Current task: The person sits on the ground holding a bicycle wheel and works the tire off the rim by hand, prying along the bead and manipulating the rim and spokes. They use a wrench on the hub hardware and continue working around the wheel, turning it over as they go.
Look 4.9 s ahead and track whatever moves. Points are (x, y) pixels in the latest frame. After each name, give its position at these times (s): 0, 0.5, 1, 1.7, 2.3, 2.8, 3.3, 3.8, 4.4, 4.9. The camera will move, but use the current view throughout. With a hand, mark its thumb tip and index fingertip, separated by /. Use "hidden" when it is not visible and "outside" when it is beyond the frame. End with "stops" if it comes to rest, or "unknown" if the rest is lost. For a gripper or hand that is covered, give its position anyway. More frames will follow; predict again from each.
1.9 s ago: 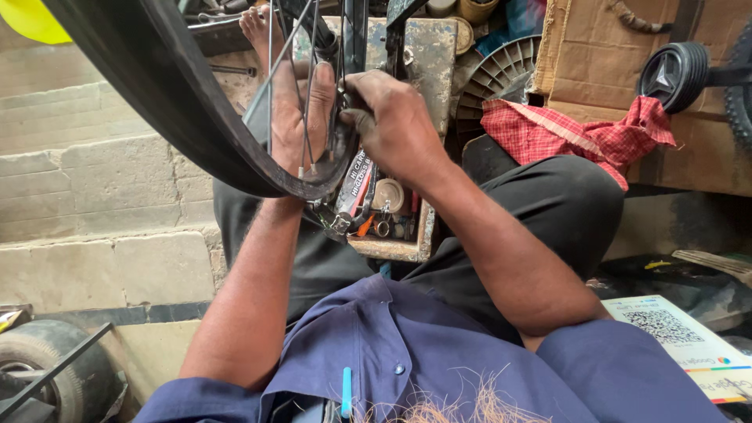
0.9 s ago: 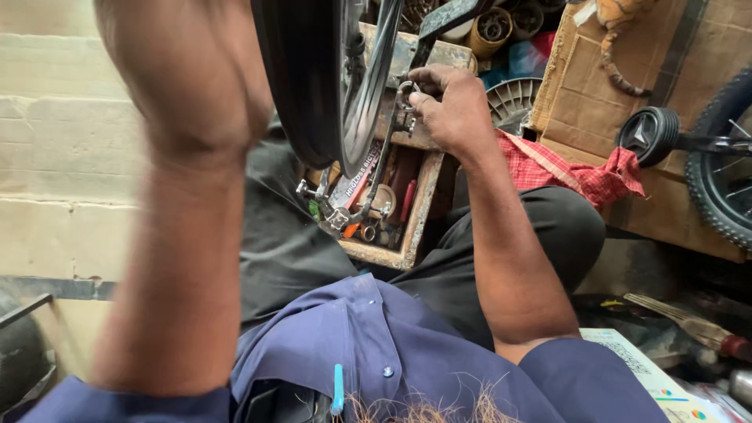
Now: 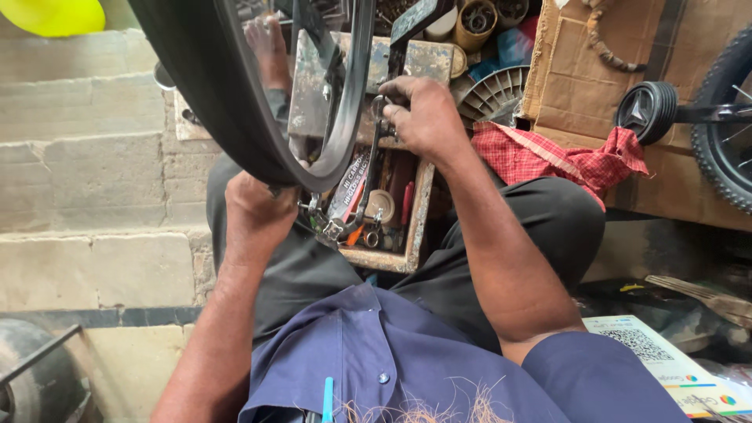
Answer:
black spoked bicycle wheel rim: (264, 82) outside outside outside (213, 25) (218, 25) (221, 27) stops
small round metal spoke wrench: (382, 106) (380, 96) (378, 90) (375, 91) (375, 100) stops
left hand: (295, 181)/(296, 169) (301, 176)/(304, 163) (309, 177)/(307, 164) (316, 187)/(314, 181) (319, 187)/(311, 183) (335, 186)/(317, 160) (323, 186)/(321, 160) (323, 184)/(319, 157) (322, 183)/(319, 158) (316, 175)/(315, 162)
right hand: (388, 109)/(382, 90) (386, 101)/(382, 81) (385, 94)/(383, 73) (382, 101)/(381, 80) (379, 104)/(378, 83) stops

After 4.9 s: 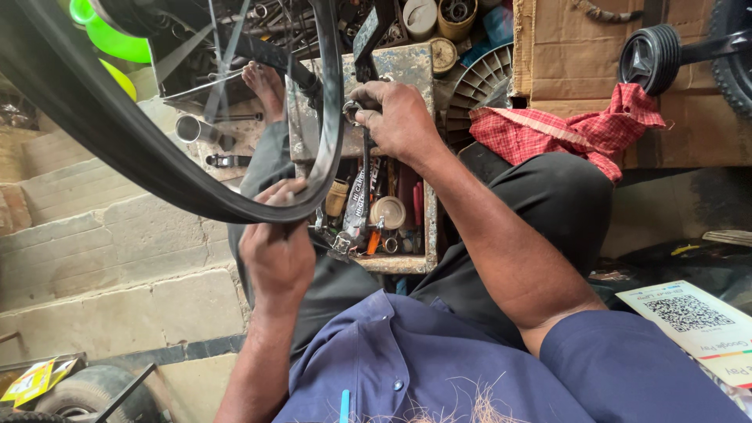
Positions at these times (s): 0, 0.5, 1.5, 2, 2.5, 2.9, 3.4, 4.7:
black spoked bicycle wheel rim: (182, 88) (183, 91) (185, 95) (191, 96) (191, 97) (193, 104) (199, 43) (195, 18)
small round metal spoke wrench: (351, 110) (352, 111) (352, 112) (345, 102) (332, 111) (340, 90) (316, 120) (313, 121)
left hand: (300, 196)/(297, 184) (244, 200)/(229, 193) (285, 203)/(276, 191) (254, 201)/(251, 192) (209, 176)/(210, 164) (224, 184)/(227, 172) (260, 191)/(259, 172) (269, 190)/(268, 175)
right hand: (359, 115)/(353, 95) (356, 115)/(351, 95) (357, 116)/(352, 95) (353, 105)/(349, 85) (324, 121)/(338, 118) (334, 94)/(336, 76) (311, 131)/(311, 128) (312, 121)/(312, 122)

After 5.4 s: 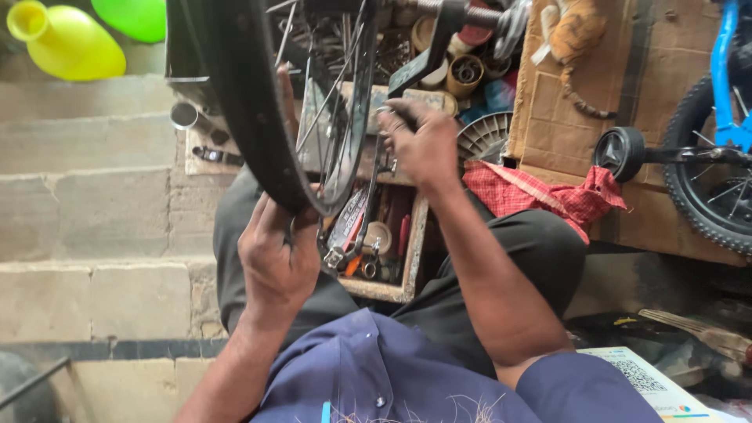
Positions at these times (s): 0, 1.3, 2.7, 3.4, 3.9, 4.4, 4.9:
black spoked bicycle wheel rim: (282, 94) (309, 133) (327, 126) (287, 150) (272, 144) (264, 140) (293, 142)
small round metal spoke wrench: (385, 116) hidden (380, 138) (369, 157) (372, 161) (375, 148) (373, 140)
left hand: (308, 207)/(310, 190) (229, 46)/(226, 115) (330, 224)/(317, 191) (323, 227)/(313, 196) (340, 225)/(325, 196) (334, 223)/(321, 198) (324, 218)/(313, 187)
right hand: (382, 119)/(385, 108) (337, 140)/(355, 131) (385, 138)/(381, 125) (378, 158)/(375, 143) (375, 161)/(375, 145) (380, 150)/(379, 139) (379, 142)/(378, 127)

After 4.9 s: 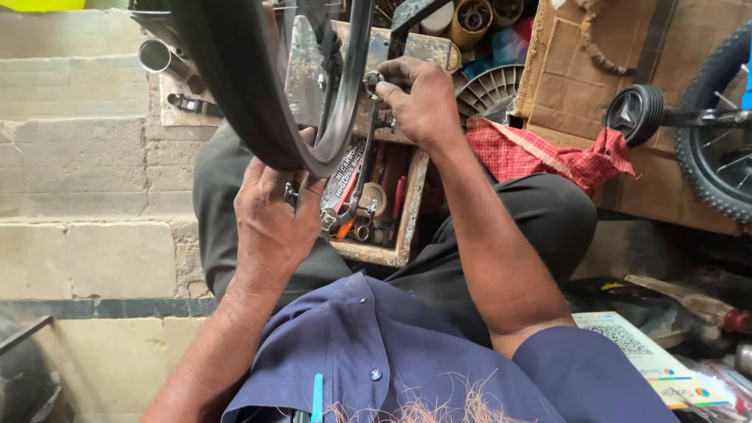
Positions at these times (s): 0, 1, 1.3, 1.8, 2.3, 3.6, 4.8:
black spoked bicycle wheel rim: (282, 76) (313, 47) (320, 31) (328, 11) outside (299, 11) (319, 49)
left hand: (319, 171)/(307, 133) (320, 162)/(311, 134) (323, 161)/(310, 125) (322, 161)/(306, 122) (318, 163)/(304, 118) (307, 144)/(262, 89) (308, 170)/(305, 136)

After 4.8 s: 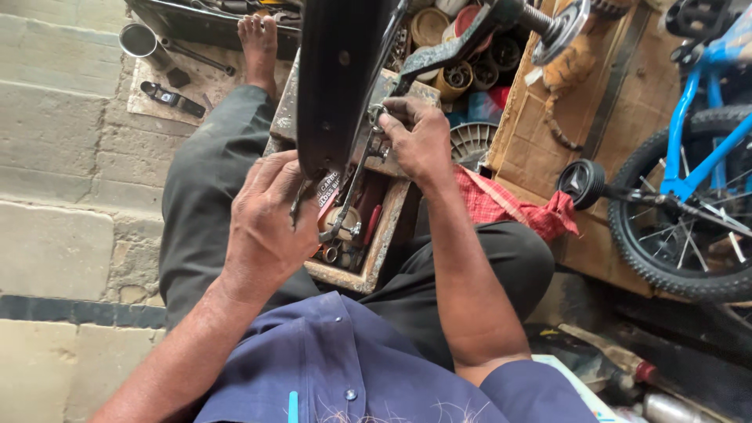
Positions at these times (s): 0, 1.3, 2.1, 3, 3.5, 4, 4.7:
black spoked bicycle wheel rim: (343, 82) (279, 54) (244, 40) (250, 51) (311, 68) (341, 88) (360, 86)
small round metal spoke wrench: (378, 115) (329, 137) (335, 136) (341, 135) (392, 108) (416, 115) (404, 123)
left hand: (309, 190)/(314, 158) (336, 150)/(311, 126) (324, 147)/(335, 119) (343, 120)/(327, 130) (312, 43)/(314, 40) (321, 168)/(322, 156) (314, 206)/(304, 171)
right hand: (381, 115)/(380, 101) (376, 86)/(376, 69) (365, 103)/(346, 116) (358, 135)/(359, 126) (392, 108)/(388, 91) (421, 102)/(416, 86) (402, 114)/(405, 104)

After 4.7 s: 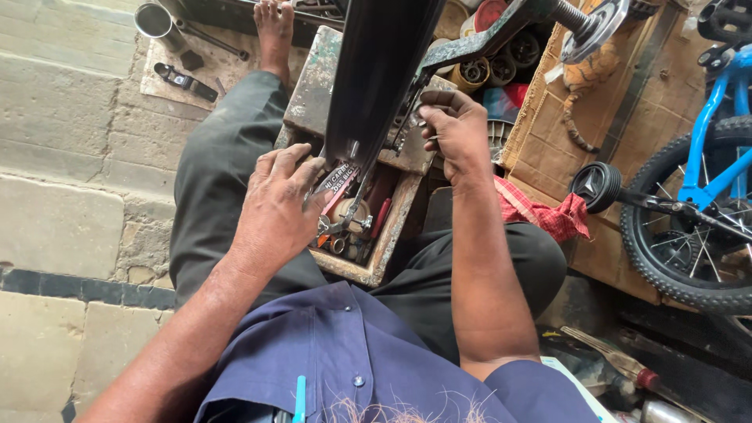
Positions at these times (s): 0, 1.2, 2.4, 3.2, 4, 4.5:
black spoked bicycle wheel rim: (378, 76) (337, 111) (337, 127) (381, 123) (343, 102) (389, 125)
left hand: (325, 196)/(317, 160) (340, 194)/(336, 164) (361, 205)/(351, 164) (311, 229)/(271, 156) (348, 202)/(339, 164) (317, 242)/(233, 158)
right hand: (418, 107)/(422, 98) (388, 104)/(408, 111) (378, 118)/(411, 96) (374, 123)/(400, 118) (372, 123)/(395, 118) (369, 123)/(393, 118)

